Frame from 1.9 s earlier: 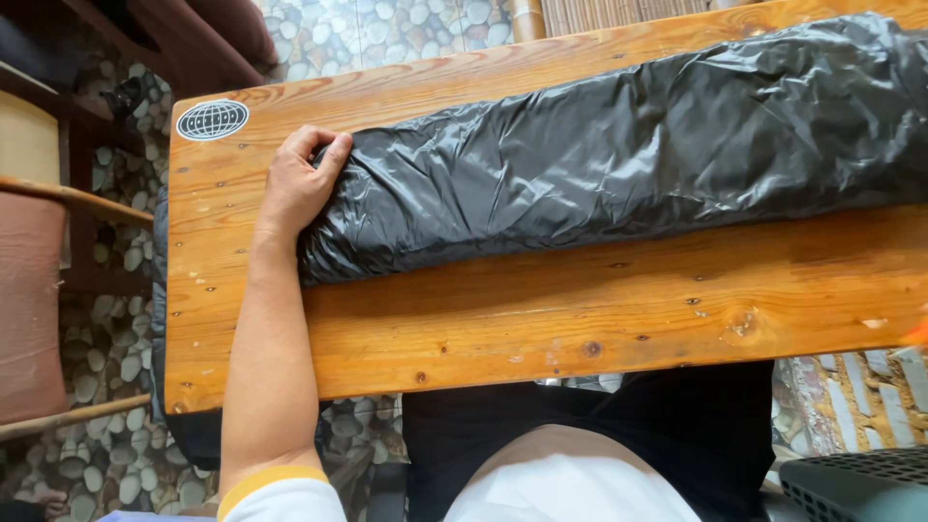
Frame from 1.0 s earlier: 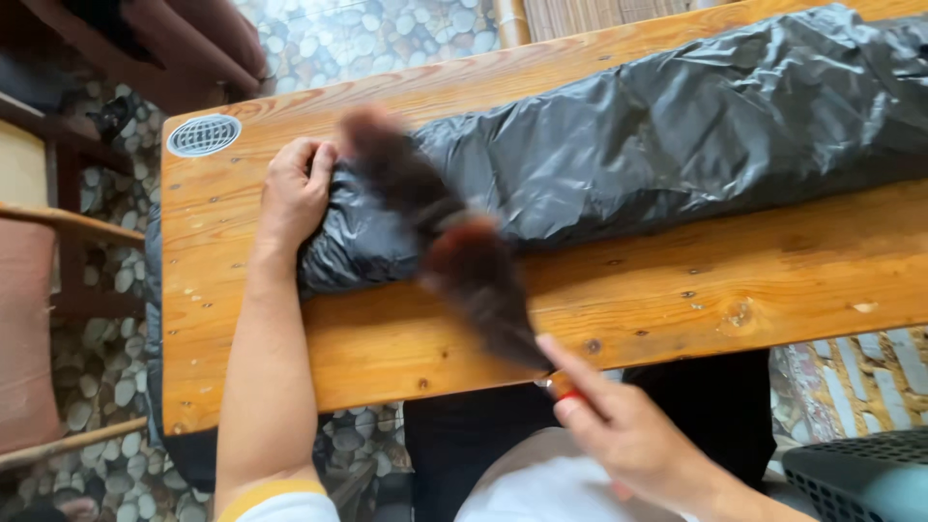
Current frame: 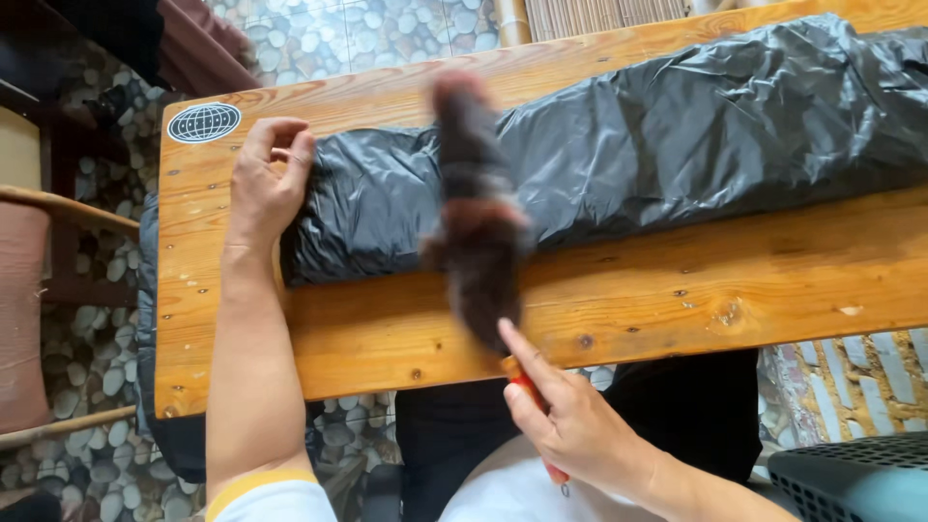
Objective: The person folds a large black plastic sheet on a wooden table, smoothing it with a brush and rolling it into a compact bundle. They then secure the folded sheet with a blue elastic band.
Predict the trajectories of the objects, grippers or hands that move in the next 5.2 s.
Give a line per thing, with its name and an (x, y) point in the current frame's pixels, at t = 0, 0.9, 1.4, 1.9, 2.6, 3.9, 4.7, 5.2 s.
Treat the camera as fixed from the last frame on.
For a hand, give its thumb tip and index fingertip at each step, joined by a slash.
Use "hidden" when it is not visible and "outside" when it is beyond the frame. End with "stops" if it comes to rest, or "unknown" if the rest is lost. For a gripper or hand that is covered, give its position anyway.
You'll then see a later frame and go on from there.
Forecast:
black plastic sheet: (624, 157) (612, 170) (631, 161) (608, 158) (568, 166) (592, 159) (615, 147) (619, 151)
feather duster with orange handle: (478, 229) (697, 184) outside hidden hidden hidden hidden hidden
left hand: (300, 134)/(301, 129) (340, 170)/(328, 159) (339, 167)/(328, 158) (333, 162)/(322, 151) (301, 150)/(302, 156) (359, 219)/(334, 211) (405, 250)/(396, 178) (421, 242)/(426, 172)
right hand: (518, 391)/(503, 322) (806, 347)/(816, 279) outside unknown

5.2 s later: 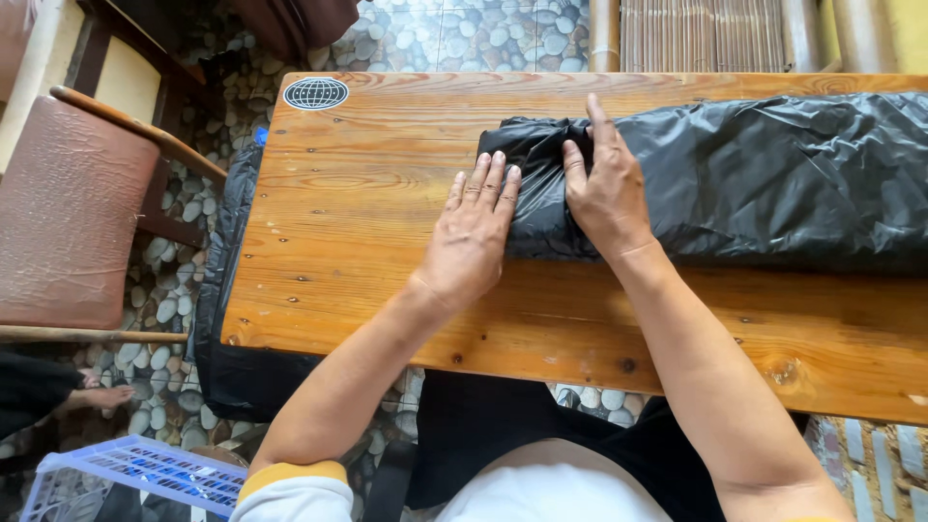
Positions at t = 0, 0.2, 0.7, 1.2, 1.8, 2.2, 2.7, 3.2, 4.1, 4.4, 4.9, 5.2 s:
black plastic sheet: (710, 181) (717, 181) (720, 178) (758, 178) (753, 183) (780, 180) (831, 181) (869, 177) (841, 182) (829, 190) stops
left hand: (493, 232)/(514, 167) (537, 223)/(542, 148) (567, 198)/(568, 148) (562, 209)/(570, 150) (528, 168)/(503, 120) (542, 185)/(524, 155) (612, 227)/(570, 148) (635, 250)/(650, 152) (657, 175)/(665, 130) (683, 155)/(673, 126) (728, 178)/(688, 134) (713, 192)/(735, 147)
right hand: (564, 145)/(578, 104) (571, 147)/(575, 109) (570, 174)/(576, 137) (541, 181)/(568, 137) (548, 180)/(561, 143) (572, 170)/(579, 134) (616, 167)/(600, 134) (700, 130)/(707, 111) (655, 169)/(678, 138) (658, 183)/(674, 147) (733, 187)/(759, 151) (758, 183)/(774, 149)

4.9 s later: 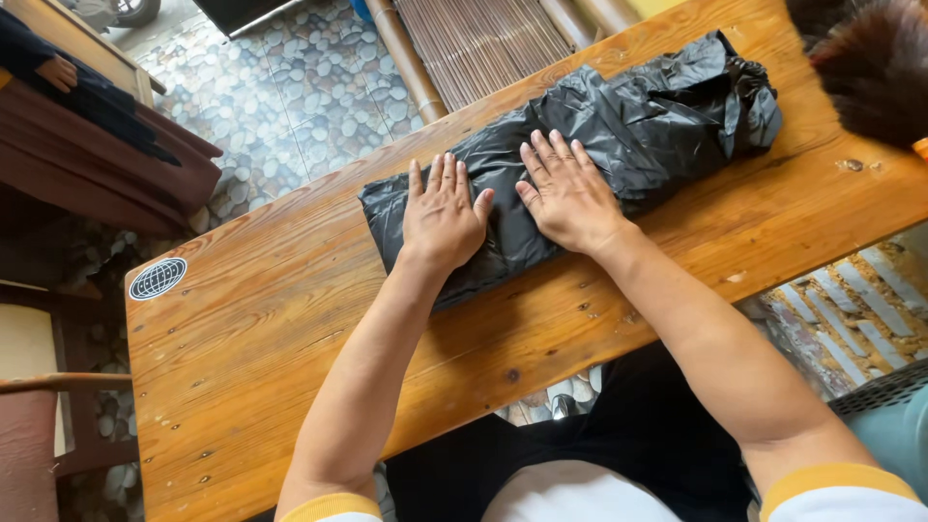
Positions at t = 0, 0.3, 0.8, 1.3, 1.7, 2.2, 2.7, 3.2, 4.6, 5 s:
black plastic sheet: (573, 160) (576, 159) (568, 165) (573, 157) (570, 155) (508, 194) (505, 190) (512, 191) (515, 188) (514, 183)
left hand: (498, 189)/(463, 165) (501, 201)/(501, 159) (504, 194)/(504, 156) unknown
right hand: (515, 189)/(523, 151) (528, 179)/(530, 146) (697, 179)/(711, 174) (650, 142)/(661, 132) (637, 145)/(663, 131) (597, 175)/(568, 125) (598, 203)/(536, 167) (570, 169)/(580, 119) (644, 133)/(654, 93) (611, 157)/(643, 183)

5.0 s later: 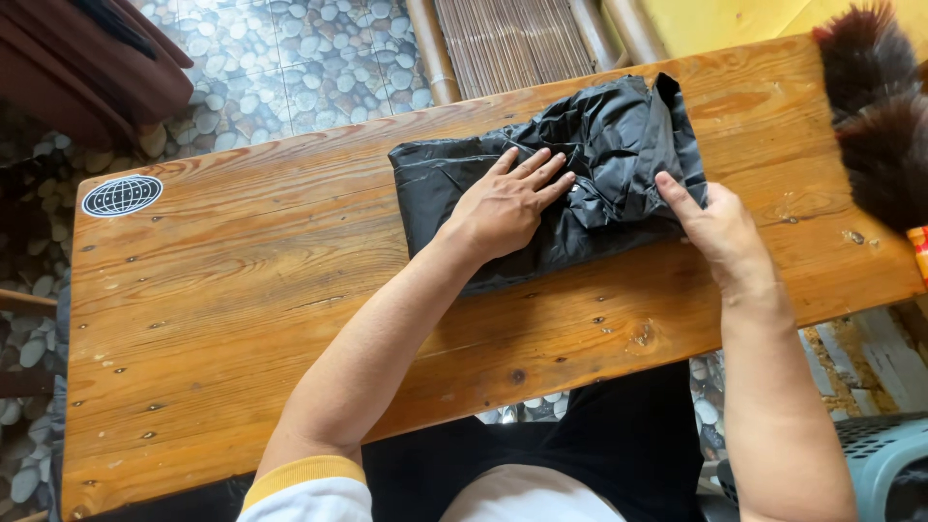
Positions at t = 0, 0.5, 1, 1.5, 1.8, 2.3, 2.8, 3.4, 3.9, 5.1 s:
black plastic sheet: (551, 181) (553, 177) (551, 183) (575, 180) (558, 181) (564, 184) (543, 183) (567, 175) (553, 181) (535, 189)
left hand: (539, 206)/(576, 175) (541, 206)/(576, 175) (529, 216)/(579, 171) (531, 216)/(576, 171) (530, 217)/(576, 177) (564, 213)/(617, 167) (611, 210)/(647, 174) (620, 206)/(646, 172) (604, 159)/(614, 162) (513, 205)/(497, 196)
right hand: (659, 178)/(678, 211) (673, 178)/(672, 176) (629, 213)/(642, 141) (730, 164)/(751, 106) (684, 198)/(679, 143) (632, 206)/(650, 164) (677, 193)/(674, 157) (695, 169)/(711, 157) (646, 185)/(697, 162) (523, 254)/(594, 178)

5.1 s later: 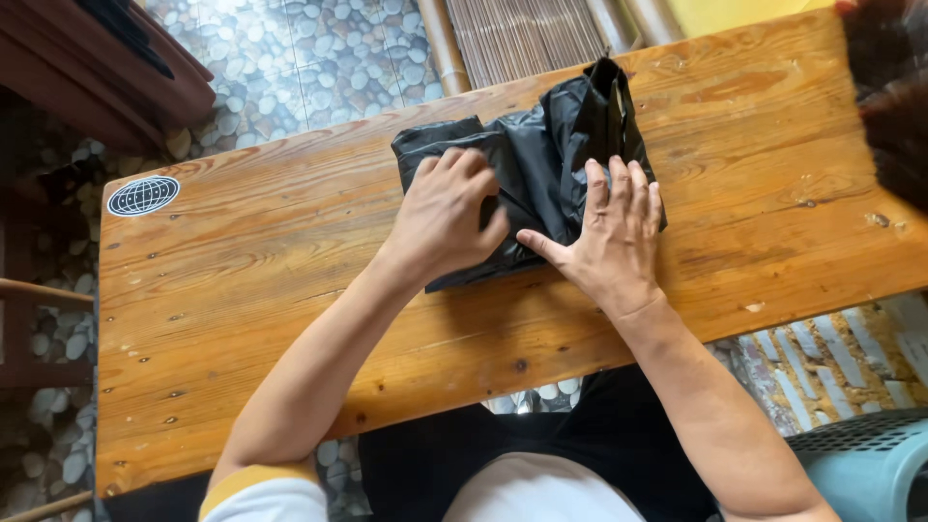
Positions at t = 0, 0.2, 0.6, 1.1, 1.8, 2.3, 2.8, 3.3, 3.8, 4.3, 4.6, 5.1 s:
black plastic sheet: (534, 177) (527, 172) (508, 175) (501, 174) (591, 159) (535, 175) (530, 171) (543, 167) (480, 168) (458, 174) (455, 176) (463, 172)
left hand: (511, 193)/(495, 185) (499, 237)/(496, 200) (497, 240)/(493, 199) (471, 195)/(449, 177) (519, 228)/(538, 167) (522, 236)/(536, 176) (519, 233)/(590, 189) (520, 235)/(541, 166) (487, 198)/(482, 195) (429, 143)/(433, 167) (442, 134)/(407, 179) (430, 142)/(427, 161)
right hand: (525, 243)/(595, 164) (537, 229)/(593, 155) (568, 224)/(542, 170) (515, 251)/(478, 206) (736, 135)/(746, 124) (645, 198)/(626, 152) (665, 180)/(670, 164) (602, 196)/(647, 164) (499, 242)/(506, 177) (477, 232)/(467, 192) (448, 253)/(449, 213) (441, 266)/(422, 230)

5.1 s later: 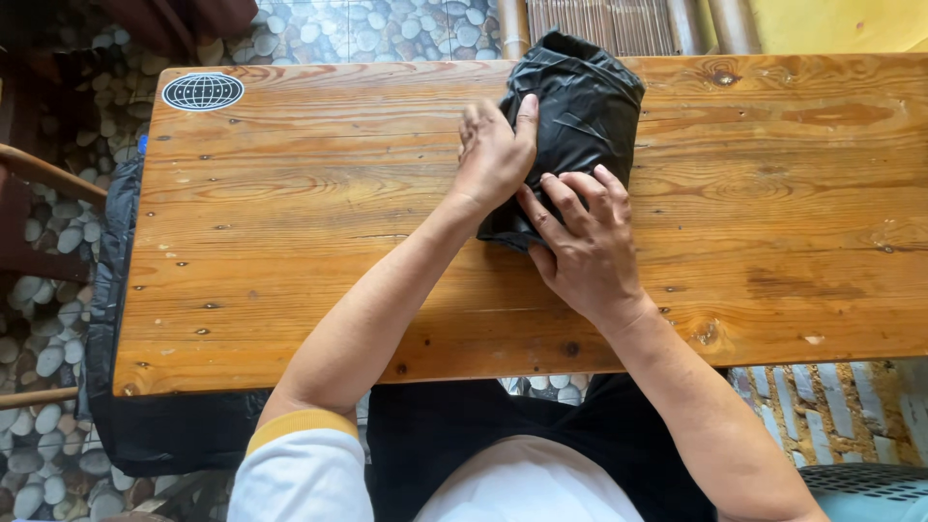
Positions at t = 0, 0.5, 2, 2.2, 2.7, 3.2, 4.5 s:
black plastic sheet: (566, 138) (566, 138) (575, 77) (577, 81) (602, 80) (608, 200) (577, 218)
left hand: (535, 99)/(513, 121) (562, 87)/(536, 120) (583, 90)/(542, 95) (588, 88)/(549, 94) (570, 75)/(541, 80) (611, 171)/(557, 157) (593, 204)/(545, 140)
right hand: (529, 231)/(519, 189) (526, 245)/(523, 190) (589, 137)/(593, 133) (572, 145)/(588, 129) (598, 152)/(607, 114) (591, 146)/(634, 99) (564, 127)/(581, 150)

